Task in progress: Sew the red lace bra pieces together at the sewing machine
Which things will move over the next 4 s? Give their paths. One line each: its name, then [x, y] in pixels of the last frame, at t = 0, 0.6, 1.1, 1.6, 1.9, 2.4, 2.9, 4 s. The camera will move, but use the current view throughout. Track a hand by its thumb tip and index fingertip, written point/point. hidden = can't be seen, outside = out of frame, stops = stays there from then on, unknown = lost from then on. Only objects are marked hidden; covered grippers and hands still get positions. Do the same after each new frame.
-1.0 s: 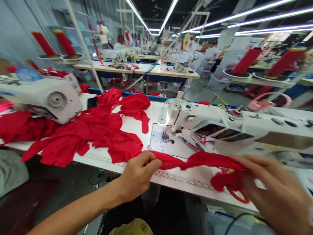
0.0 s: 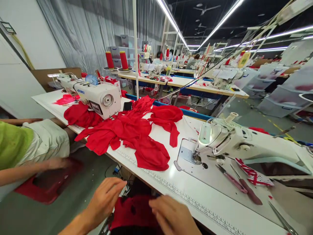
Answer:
red lace bra piece: [152, 155] [140, 148] [212, 228] [245, 233] [195, 160] [185, 169] [185, 168] [182, 178]
left hand: [116, 188]/[125, 184] [129, 139]/[132, 132] [195, 193]/[203, 178] outside/[199, 222] [159, 143]/[161, 142] [178, 173]/[188, 179] [182, 171]/[186, 173] [171, 180]/[187, 171]

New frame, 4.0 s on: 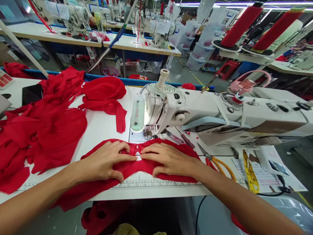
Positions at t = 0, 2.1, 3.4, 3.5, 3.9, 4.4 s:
red lace bra piece: [138, 163] [69, 141] [117, 134] [118, 134] [118, 133] [118, 131]
left hand: [125, 178]/[138, 160] [96, 120]/[97, 123] [138, 150]/[141, 146] [137, 150]/[140, 146] [137, 149]/[141, 146] [139, 146]/[143, 143]
right hand: [151, 178]/[141, 158] [85, 134]/[90, 137] [154, 138]/[145, 138] [152, 137]/[146, 139] [154, 153]/[143, 153] [157, 151]/[144, 148]

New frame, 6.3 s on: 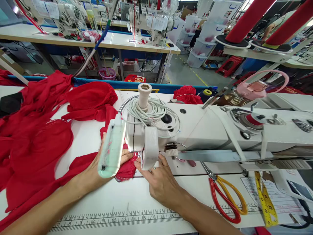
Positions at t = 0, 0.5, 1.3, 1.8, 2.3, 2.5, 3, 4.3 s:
red lace bra piece: [125, 167] [125, 166] [103, 152] [102, 162] [104, 227] outside outside [129, 195]
right hand: [152, 174]/[134, 160] [152, 173]/[137, 166] [152, 165]/[138, 160] [129, 166]/[114, 168] outside/[121, 214] outside [231, 222]/[199, 198] [180, 220]/[169, 206]

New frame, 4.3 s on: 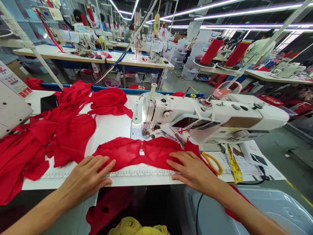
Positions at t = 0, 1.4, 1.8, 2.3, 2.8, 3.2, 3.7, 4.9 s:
left hand: [107, 171]/[114, 162] [131, 160]/[137, 155] [130, 164]/[137, 154] stops
right hand: [175, 165]/[169, 159] [148, 161]/[143, 151] [151, 166]/[143, 152] [152, 168]/[142, 151] [152, 166]/[143, 150] [153, 169]/[142, 151] [152, 169]/[142, 151] [155, 169]/[143, 150]

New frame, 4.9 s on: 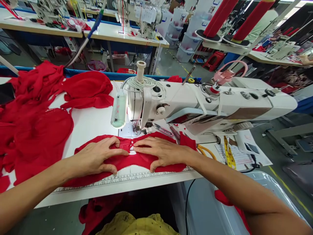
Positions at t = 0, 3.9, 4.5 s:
red lace bra piece: [132, 157] [148, 154] [145, 219]
right hand: [146, 172]/[132, 151] [158, 184]/[159, 164] [102, 192]/[79, 187]

